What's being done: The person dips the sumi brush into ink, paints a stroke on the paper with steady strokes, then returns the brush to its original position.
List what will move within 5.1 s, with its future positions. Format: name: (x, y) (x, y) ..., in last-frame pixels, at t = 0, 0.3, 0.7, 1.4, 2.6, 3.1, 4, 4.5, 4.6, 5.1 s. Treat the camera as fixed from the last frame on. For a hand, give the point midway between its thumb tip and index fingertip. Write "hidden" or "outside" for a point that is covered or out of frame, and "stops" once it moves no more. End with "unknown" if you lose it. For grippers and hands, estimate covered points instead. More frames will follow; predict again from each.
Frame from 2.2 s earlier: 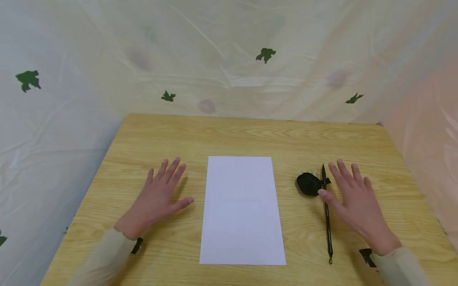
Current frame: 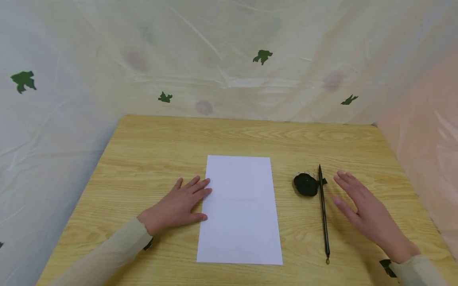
black sumi brush: (323, 213) (323, 213) (323, 213) (323, 212) (331, 207) (341, 195) (362, 168) (350, 161) (347, 160) (342, 162)
right hand: (334, 189) (331, 199) (325, 206) (326, 212) (336, 206) unknown

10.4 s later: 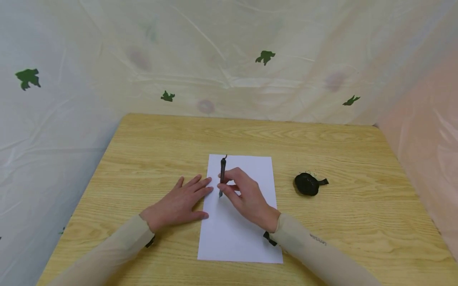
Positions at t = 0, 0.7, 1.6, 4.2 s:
black sumi brush: (222, 176) (224, 177) (233, 177) (248, 178)
right hand: (220, 184) (223, 185) (231, 185) (245, 184)

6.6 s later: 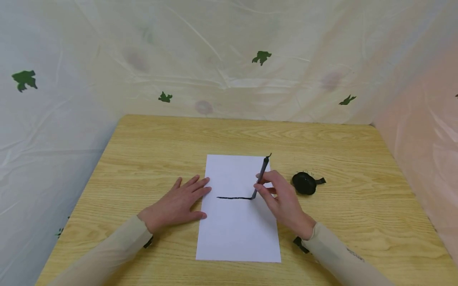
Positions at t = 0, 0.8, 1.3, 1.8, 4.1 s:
black sumi brush: (260, 176) (264, 177) (266, 177) (269, 177) (279, 177)
right hand: (258, 184) (261, 184) (263, 185) (265, 184) (275, 184)

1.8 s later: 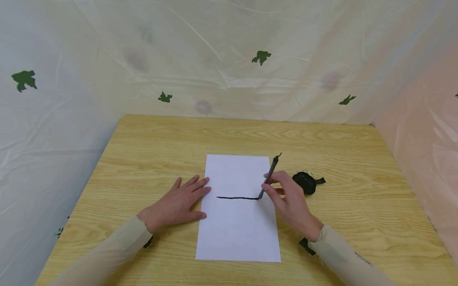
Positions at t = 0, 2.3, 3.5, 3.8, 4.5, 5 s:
black sumi brush: (268, 177) (279, 177) (290, 175) (309, 170) (342, 173) (361, 167)
right hand: (265, 184) (275, 183) (284, 180) (299, 174) (329, 176) (346, 173)

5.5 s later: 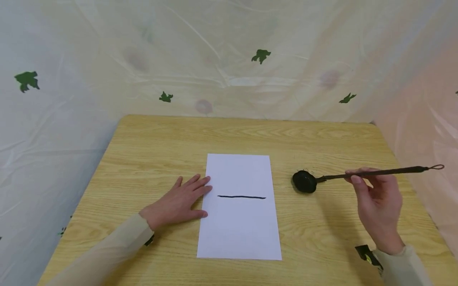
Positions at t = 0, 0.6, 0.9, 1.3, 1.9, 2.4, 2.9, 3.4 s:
black sumi brush: (375, 172) (363, 191) (354, 197) (341, 202) (325, 209) stops
right hand: (357, 172) (351, 184) (346, 191) (338, 199) (329, 207) (331, 209) (331, 211) unknown

